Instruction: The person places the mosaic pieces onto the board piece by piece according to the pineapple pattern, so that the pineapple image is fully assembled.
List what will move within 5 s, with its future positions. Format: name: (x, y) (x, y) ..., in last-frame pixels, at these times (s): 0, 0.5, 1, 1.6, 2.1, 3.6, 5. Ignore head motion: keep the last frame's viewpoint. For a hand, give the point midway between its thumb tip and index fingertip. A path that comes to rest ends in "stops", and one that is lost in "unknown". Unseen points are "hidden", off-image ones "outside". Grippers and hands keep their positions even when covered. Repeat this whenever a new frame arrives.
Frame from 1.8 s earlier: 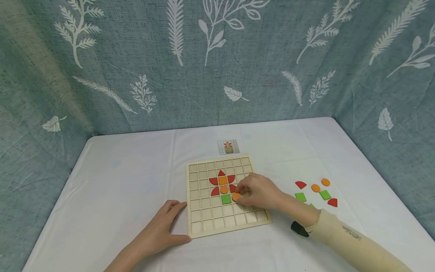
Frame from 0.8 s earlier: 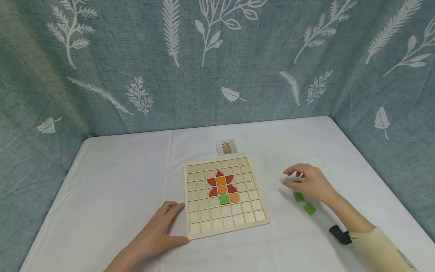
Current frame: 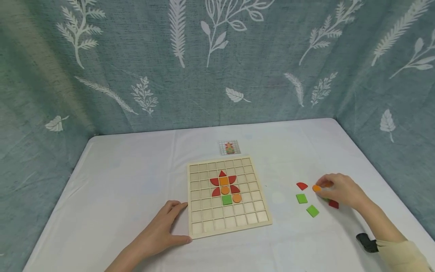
orange round mosaic piece: (317, 188) (292, 181) (239, 188) (216, 200) stops
orange round mosaic piece: (327, 183) (327, 183) (327, 183) (327, 183) (327, 183) (327, 183) (291, 177)
right hand: (304, 188) (281, 181) (232, 189) (208, 199) (213, 197) (308, 182) (280, 178)

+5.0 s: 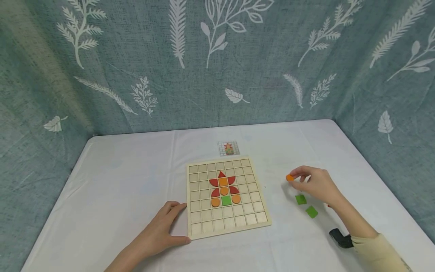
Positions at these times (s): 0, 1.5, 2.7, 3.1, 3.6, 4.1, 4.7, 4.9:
orange round mosaic piece: (290, 178) (226, 210) stops
right hand: (279, 178) (218, 210) (219, 208) (223, 207) (243, 199) (261, 195) (271, 192) (274, 190)

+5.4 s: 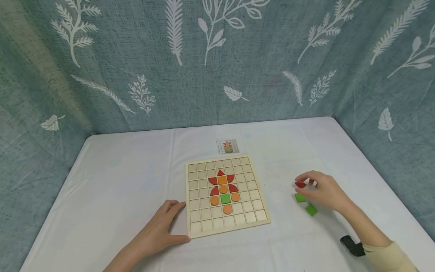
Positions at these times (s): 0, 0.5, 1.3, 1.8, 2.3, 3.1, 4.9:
green square mosaic piece: (300, 198) (300, 197) (280, 192) (244, 202) (238, 206) stops
green square mosaic piece: (311, 210) (311, 210) (311, 210) (311, 210) (311, 210) hidden (270, 202)
right hand: (285, 184) (292, 190) (271, 193) (235, 202) (230, 205) (263, 204) (262, 201)

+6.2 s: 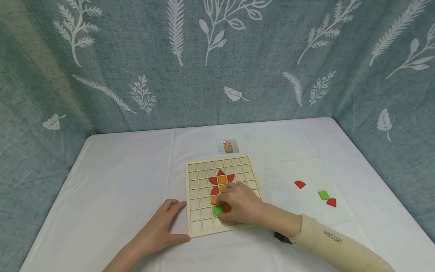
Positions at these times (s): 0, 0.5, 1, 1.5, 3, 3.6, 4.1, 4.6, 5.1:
green square mosaic piece: (324, 195) (324, 195) (324, 195) (324, 195) (303, 194) (301, 197) (301, 197) (295, 195) (271, 192)
right hand: (210, 209) (210, 206) (257, 188) (303, 188) (288, 193) (291, 194) (293, 196) (287, 195) (263, 192)

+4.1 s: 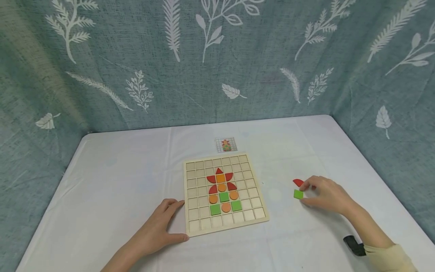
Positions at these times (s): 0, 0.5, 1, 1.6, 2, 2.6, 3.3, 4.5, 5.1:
green square mosaic piece: (298, 194) (293, 192) (268, 188) (233, 210) (226, 218) stops
right hand: (290, 194) (285, 192) (260, 189) (227, 208) (221, 216) (221, 215) (224, 213) (268, 187) (294, 182)

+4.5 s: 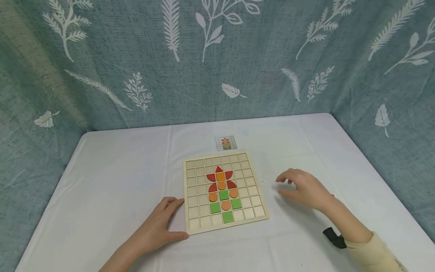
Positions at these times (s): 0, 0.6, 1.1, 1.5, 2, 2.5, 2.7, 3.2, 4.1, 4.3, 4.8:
red quarter-circle mosaic piece: (297, 181) (297, 181) (298, 181) (295, 179) (293, 181) (292, 181) (293, 181) (293, 181) (288, 180) (279, 182) (256, 193)
right hand: (267, 186) (294, 181) (288, 181) (283, 180) (283, 181) (283, 181) (283, 181) (282, 182) (279, 180) (270, 181) (248, 193)

